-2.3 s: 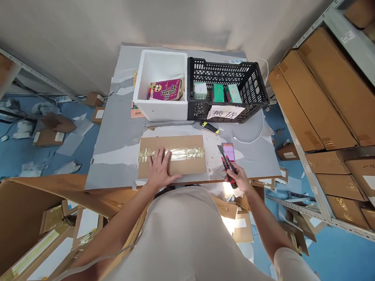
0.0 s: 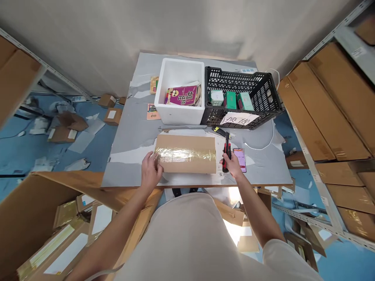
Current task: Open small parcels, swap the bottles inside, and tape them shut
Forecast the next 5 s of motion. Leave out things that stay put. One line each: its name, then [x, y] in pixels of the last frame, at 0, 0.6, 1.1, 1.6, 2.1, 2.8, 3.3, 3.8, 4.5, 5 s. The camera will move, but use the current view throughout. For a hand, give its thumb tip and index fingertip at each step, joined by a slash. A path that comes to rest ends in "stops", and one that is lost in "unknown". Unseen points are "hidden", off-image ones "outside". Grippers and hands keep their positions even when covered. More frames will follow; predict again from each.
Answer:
red and black utility knife: [227, 153] [229, 168] [232, 167] [235, 166] [247, 183] [221, 162] [220, 169] stops
right hand: [223, 153]/[223, 153] [226, 168]/[226, 158] [226, 167]/[224, 156] [231, 173]/[222, 163] [246, 185]/[240, 173] [221, 161]/[220, 159] [214, 150]/[220, 139] [198, 154]/[199, 141] [205, 134]/[203, 121] [210, 186]/[202, 181]

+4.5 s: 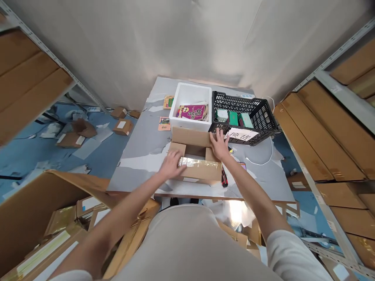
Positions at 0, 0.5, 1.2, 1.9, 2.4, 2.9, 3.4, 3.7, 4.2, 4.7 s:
taped cardboard box: [194, 156] [194, 161] [189, 163] [193, 166] [192, 163] [193, 165] [197, 160] [192, 158] [158, 146] [160, 144]
green picture book: hidden [192, 165] [192, 165] [192, 165] [191, 167] [193, 171] [207, 169] [202, 157] [219, 148] [212, 171]
white foam wrapping sheet: hidden [193, 165] [193, 165] [193, 165] [190, 167] [192, 171] [208, 169] [203, 159] [218, 149] [213, 174]
left hand: [186, 165]/[184, 153] [176, 149]/[177, 139] [167, 154]/[172, 130] [164, 164]/[178, 140] [165, 163]/[178, 139] [159, 167]/[176, 151] [165, 170]/[175, 170] [166, 170]/[173, 170] [131, 169]/[146, 162] [191, 169]/[188, 147]
right hand: [212, 145]/[210, 134] [216, 193]/[208, 188] [208, 179]/[206, 176] [224, 186]/[231, 170] [184, 162]/[179, 162] [183, 160]/[184, 163] [215, 159]/[213, 160] [219, 147]/[215, 148] [244, 153]/[246, 147] [235, 168]/[234, 161]

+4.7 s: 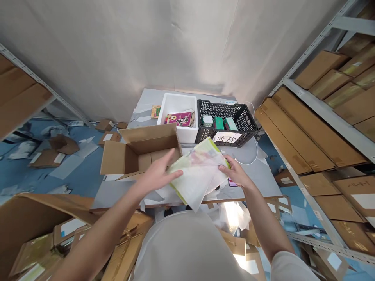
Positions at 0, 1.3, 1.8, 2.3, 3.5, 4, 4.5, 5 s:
green picture book: [198, 172] [207, 164] [213, 167] [206, 167] [197, 168] [198, 167] [193, 164] [189, 158]
white foam wrapping sheet: [198, 174] [140, 152] [126, 173] [115, 190] stops
left hand: [178, 172]/[174, 152] [116, 158]/[116, 161] unknown
right hand: [219, 167]/[218, 161] [228, 158]/[225, 154] [232, 167]/[231, 163] [225, 168]/[225, 165] [218, 147]/[219, 140] [218, 145]/[217, 141] [217, 142]/[215, 127] [212, 141]/[211, 137]

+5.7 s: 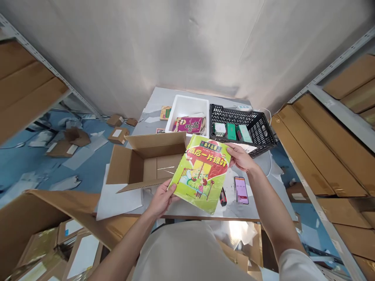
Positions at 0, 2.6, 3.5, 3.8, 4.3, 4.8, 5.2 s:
taped cardboard box: [151, 161] [352, 262] outside outside outside outside outside
green picture book: [200, 173] [191, 122] stops
white foam wrapping sheet: [120, 197] [238, 169] [279, 267] [267, 262] [256, 253] [243, 243] [243, 243]
left hand: [178, 185]/[181, 178] [239, 238]/[241, 193] outside outside outside outside [241, 237]/[234, 223]

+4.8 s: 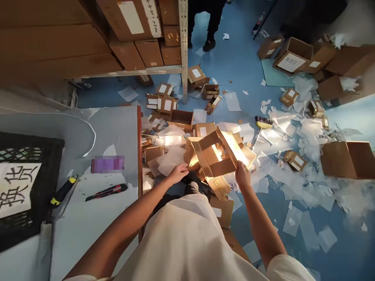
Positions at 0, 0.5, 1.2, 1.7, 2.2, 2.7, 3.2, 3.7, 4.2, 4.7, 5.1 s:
taped cardboard box: [217, 153] [207, 151] hidden hidden hidden hidden hidden hidden hidden hidden hidden
left hand: [190, 172]/[187, 165] [132, 190]/[132, 185] [115, 280]/[117, 278] outside outside outside outside outside outside outside outside
right hand: [238, 166]/[235, 165] [184, 158]/[180, 155] [107, 175]/[103, 167] outside outside outside outside outside outside outside outside

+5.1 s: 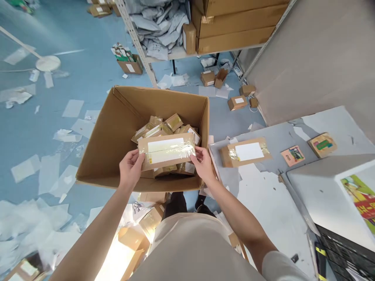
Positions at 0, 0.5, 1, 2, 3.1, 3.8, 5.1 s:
small parcel with yellow-taped label: [168, 150] [248, 197] [256, 176] stops
slim parcel with white label: [191, 134] [191, 134] [191, 134] [188, 137] [179, 150] [241, 221] [247, 212]
left hand: [144, 155]/[142, 151] [234, 210]/[224, 198] [246, 188]/[236, 174] [171, 160]/[169, 158] [164, 137]/[163, 137] [258, 235]/[254, 217] unknown
right hand: [191, 156]/[194, 148] [278, 203]/[273, 192] [281, 181]/[277, 172] [185, 151]/[184, 142] [188, 153]/[196, 147] outside/[295, 277] [267, 255]/[275, 250]

